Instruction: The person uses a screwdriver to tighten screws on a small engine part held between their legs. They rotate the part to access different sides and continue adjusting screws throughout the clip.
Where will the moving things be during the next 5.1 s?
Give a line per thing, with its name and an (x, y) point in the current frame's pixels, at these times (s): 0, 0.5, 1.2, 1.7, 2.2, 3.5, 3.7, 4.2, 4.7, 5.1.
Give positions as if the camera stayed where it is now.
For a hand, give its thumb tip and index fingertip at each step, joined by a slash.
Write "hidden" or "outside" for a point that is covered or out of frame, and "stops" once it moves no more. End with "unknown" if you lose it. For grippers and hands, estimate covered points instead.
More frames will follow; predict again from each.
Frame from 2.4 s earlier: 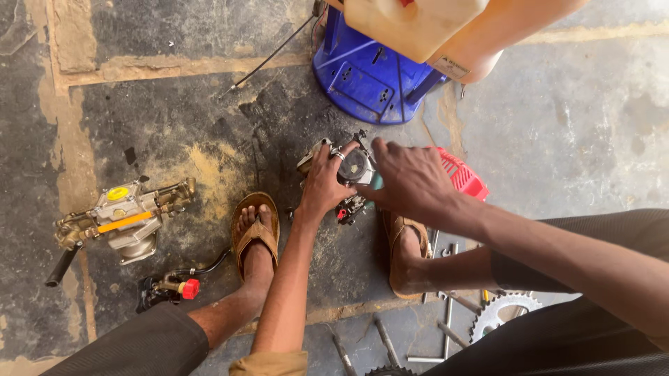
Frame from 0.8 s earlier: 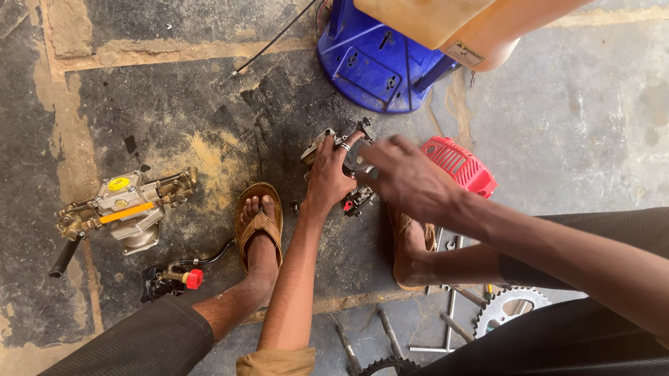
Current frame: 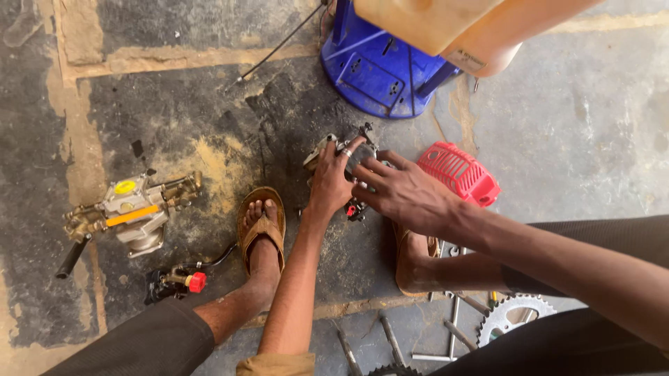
teal T-handle screwdriver: (372, 170) (388, 183) (376, 176) (380, 170) (380, 178) (373, 171) (372, 170) (373, 176) (367, 171) (369, 168)
left hand: (359, 184)/(363, 136) (364, 188)/(363, 138) (366, 189)/(363, 137) (367, 187)/(365, 135) (369, 182)/(364, 136) (370, 185)/(365, 135) stops
right hand: (375, 201)/(354, 184) (383, 192)/(379, 163) (380, 200)/(364, 178) (388, 198)/(360, 191) (382, 194)/(353, 179) (379, 203)/(375, 188) (387, 181)/(345, 164) (380, 187)/(354, 174) (376, 202)/(358, 183) (377, 195)/(365, 184)

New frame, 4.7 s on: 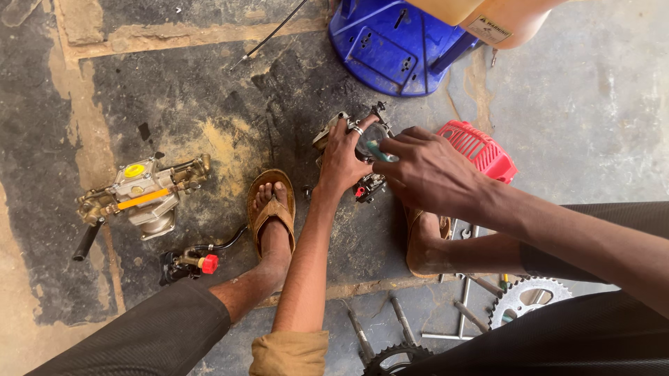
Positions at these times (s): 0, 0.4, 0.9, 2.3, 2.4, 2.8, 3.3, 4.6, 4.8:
teal T-handle screwdriver: (377, 153) (380, 149) (382, 154) (376, 157) (390, 158) (385, 160) (386, 156) (389, 151) (383, 142)
right hand: (387, 184)/(369, 165) (388, 177)/(376, 165) (393, 175)/(376, 169) (403, 165)/(368, 148) (398, 157)/(375, 153) (397, 165)/(368, 142) (383, 170)/(375, 137) (399, 161)/(369, 150) (389, 165)/(377, 152)

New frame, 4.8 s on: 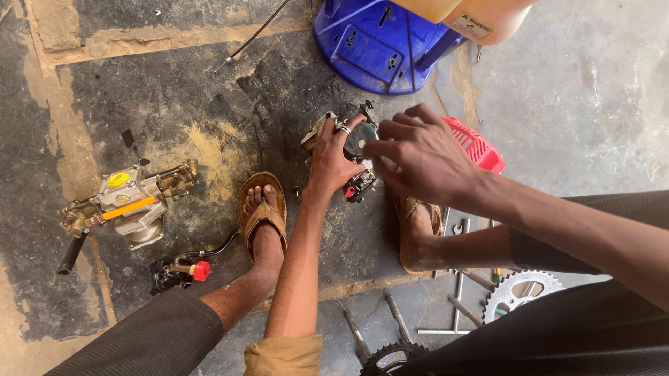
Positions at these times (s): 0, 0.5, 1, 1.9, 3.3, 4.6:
teal T-handle screwdriver: (372, 141) (373, 156) (371, 152) (365, 141) (376, 157) (370, 157)
right hand: (379, 164)/(367, 151) (382, 157)/(356, 151) (382, 172)/(352, 158) (376, 159)/(356, 146) (382, 165)/(363, 156) (395, 167)/(351, 147)

